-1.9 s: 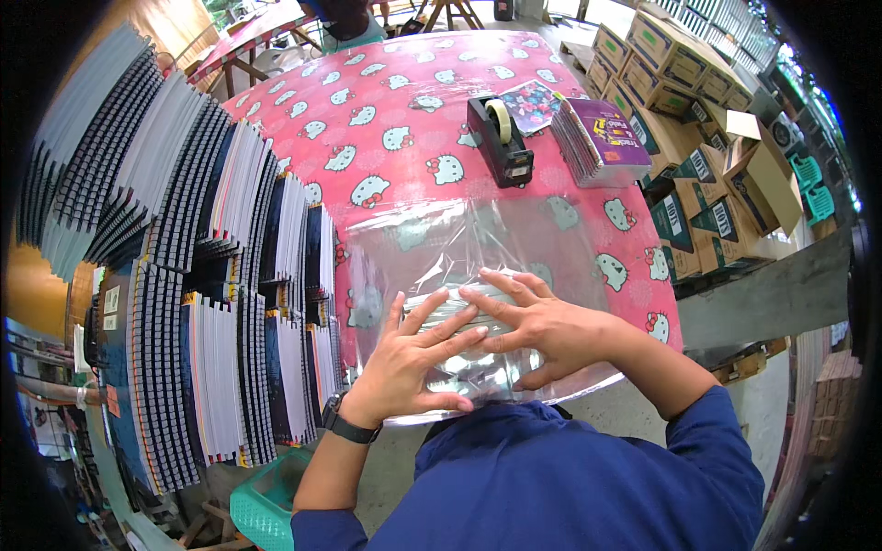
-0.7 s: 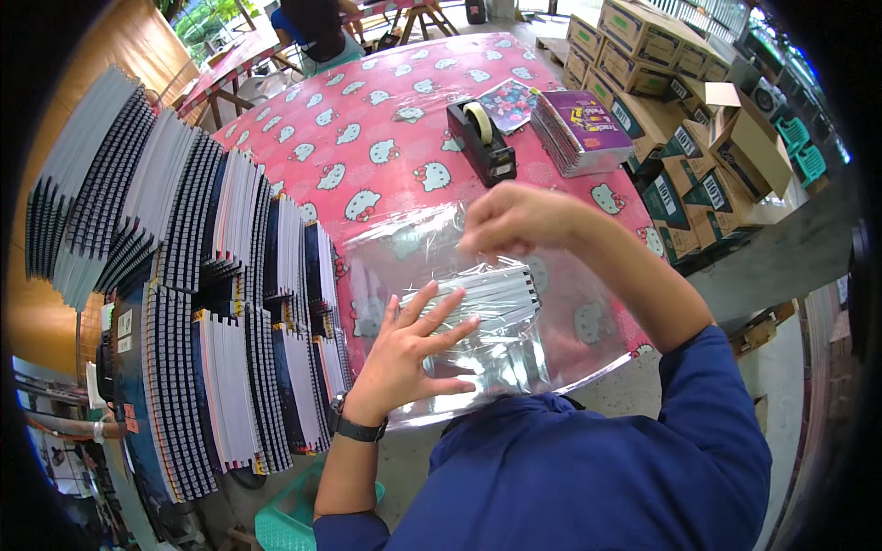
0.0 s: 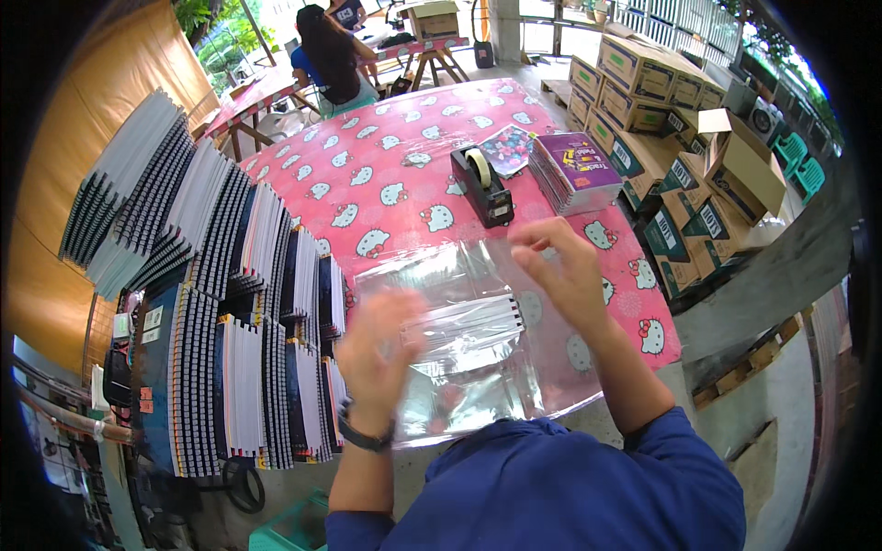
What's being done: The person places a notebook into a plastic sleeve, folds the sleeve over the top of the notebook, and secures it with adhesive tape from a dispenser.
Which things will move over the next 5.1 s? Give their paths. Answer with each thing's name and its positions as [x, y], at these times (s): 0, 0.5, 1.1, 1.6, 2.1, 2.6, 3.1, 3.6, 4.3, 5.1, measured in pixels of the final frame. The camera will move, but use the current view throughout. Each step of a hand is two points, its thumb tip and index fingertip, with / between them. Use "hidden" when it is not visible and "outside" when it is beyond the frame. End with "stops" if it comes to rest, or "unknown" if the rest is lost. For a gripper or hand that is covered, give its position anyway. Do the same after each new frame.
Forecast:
plastic-wrapped bundle of spiral notebooks: [466, 335] [466, 335] [466, 335] [466, 335] [463, 345] [458, 344] [460, 343] [457, 319] [452, 331] [453, 328]
left hand: [440, 342]/[432, 322] [394, 289]/[389, 273] [420, 313]/[413, 287] [410, 293]/[401, 260] [441, 315]/[442, 295] [455, 371]/[455, 333] [445, 326]/[434, 308] [437, 289]/[427, 288] [459, 384]/[418, 363] [461, 380]/[419, 367]
right hand: [500, 287]/[504, 254] [443, 285]/[441, 273] [485, 274]/[488, 260] [476, 267]/[474, 253] [472, 315]/[469, 303] [482, 366]/[468, 342] [471, 344]/[477, 317] [453, 284]/[457, 277] [484, 235]/[487, 233] [488, 320]/[494, 317]

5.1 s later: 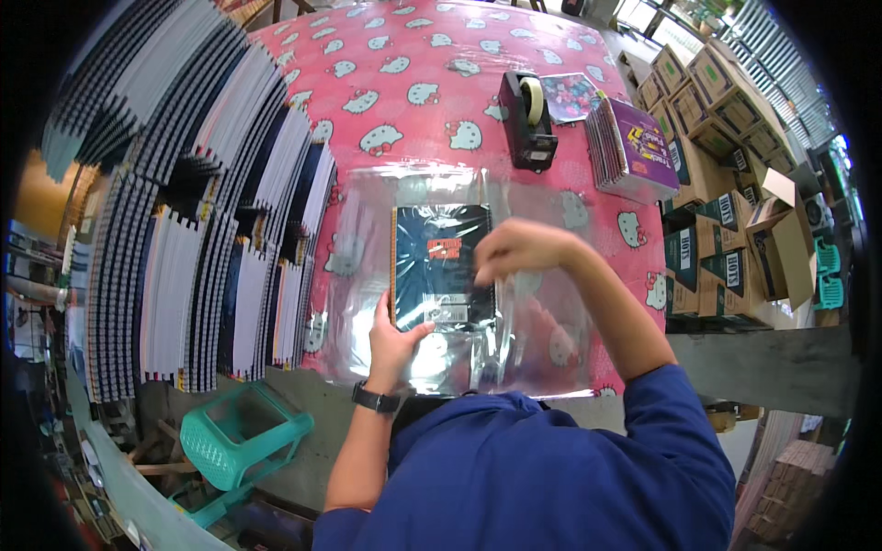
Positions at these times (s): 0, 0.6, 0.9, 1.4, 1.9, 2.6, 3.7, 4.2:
plastic-wrapped bundle of spiral notebooks: [441, 266] [449, 271] [512, 270] [684, 121] [662, 142] [656, 132] stops
bundle of blue spiral notebooks: [117, 55] [117, 55] [117, 55] [117, 55] [117, 55] [117, 55] hidden [380, 144]
left hand: [430, 324]/[390, 292] [410, 289]/[400, 282] [472, 311]/[459, 273] [650, 106]/[641, 107] [627, 134]/[631, 142] [588, 254]/[594, 197] unknown
right hand: [484, 277]/[492, 274] [472, 279]/[481, 253] [598, 269]/[562, 265] [712, 157]/[703, 139] [680, 168]/[658, 160] [603, 190]/[601, 174] unknown

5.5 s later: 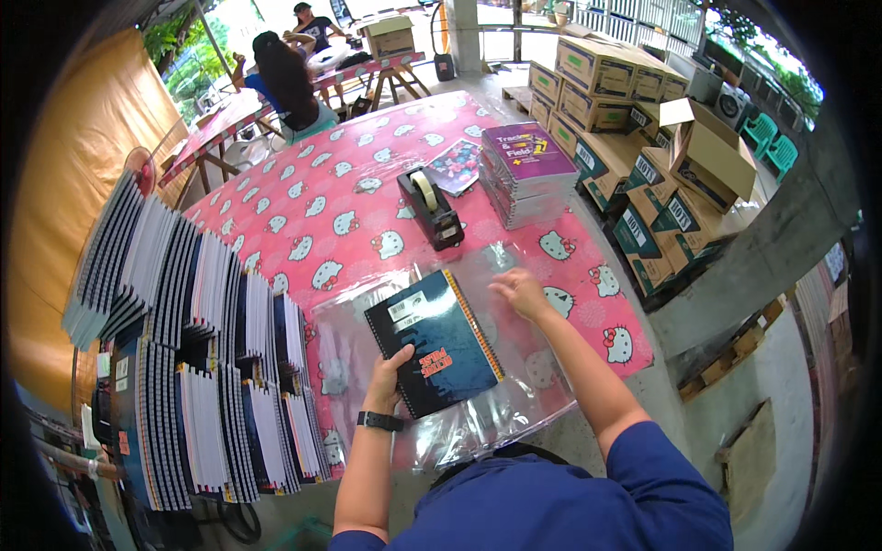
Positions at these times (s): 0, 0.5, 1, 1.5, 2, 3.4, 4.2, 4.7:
clear plastic sleeve: [427, 369] [428, 371] [421, 364] [421, 367] [409, 368] stops
left hand: [409, 347]/[413, 340] [418, 348]/[413, 348] [415, 343]/[385, 336] [473, 365]/[398, 330] [453, 370]/[386, 353] [430, 373]/[386, 353] [404, 363]/[391, 346] [425, 356]/[396, 347]
right hand: [492, 296]/[493, 288] [513, 295]/[522, 286] [469, 373]/[455, 346] [465, 418]/[450, 402] [410, 259]/[415, 233] [438, 369]/[465, 328] [441, 366]/[467, 330] [453, 367]/[469, 319]

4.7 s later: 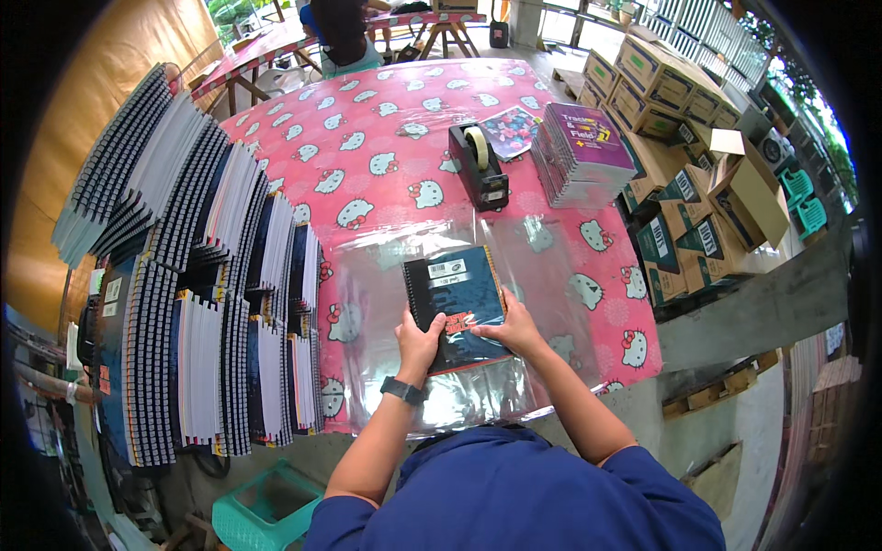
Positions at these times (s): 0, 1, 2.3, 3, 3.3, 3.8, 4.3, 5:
clear plastic sleeve: [434, 324] [430, 333] [439, 326] [452, 315] [456, 315] [459, 317] [459, 316] [463, 325]
left hand: [445, 316]/[415, 301] [362, 332]/[349, 324] [421, 263]/[407, 243] [426, 325]/[424, 292] [439, 329]/[430, 290] [461, 335]/[452, 286] [462, 333]/[452, 286] [470, 329]/[458, 278]
right hand: [473, 333]/[496, 287] [456, 332]/[466, 286] [445, 304]/[449, 308] [477, 348]/[446, 305] [460, 355]/[447, 285] [463, 318]/[450, 251] [488, 184]/[498, 171] [475, 317]/[505, 293]

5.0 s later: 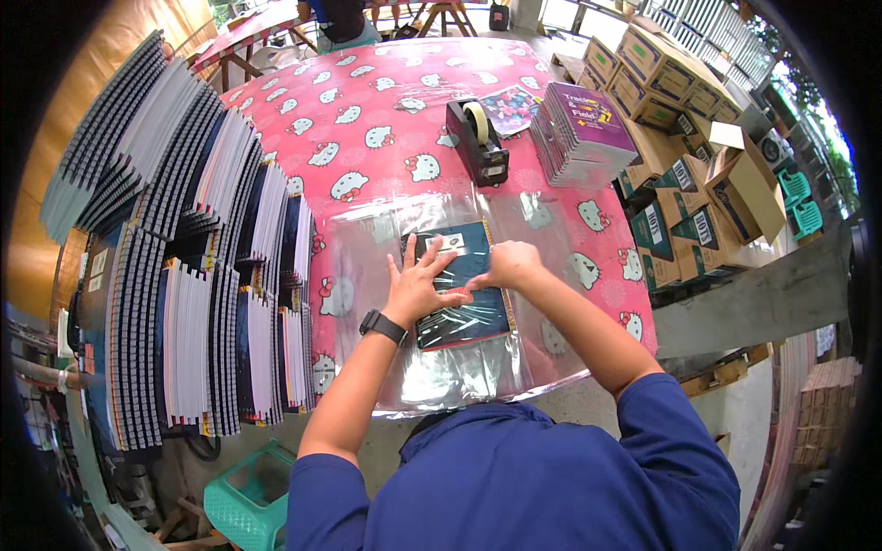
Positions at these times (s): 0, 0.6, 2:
bundle of blue spiral notebooks: [456, 285] [446, 258] [462, 288]
clear plastic sleeve: [459, 300] [446, 266] [462, 282]
left hand: [465, 306]/[453, 253] [427, 292]/[401, 244] [396, 281]/[403, 253]
right hand: [470, 294]/[501, 270] [488, 275]/[495, 219] [535, 265]/[500, 237]

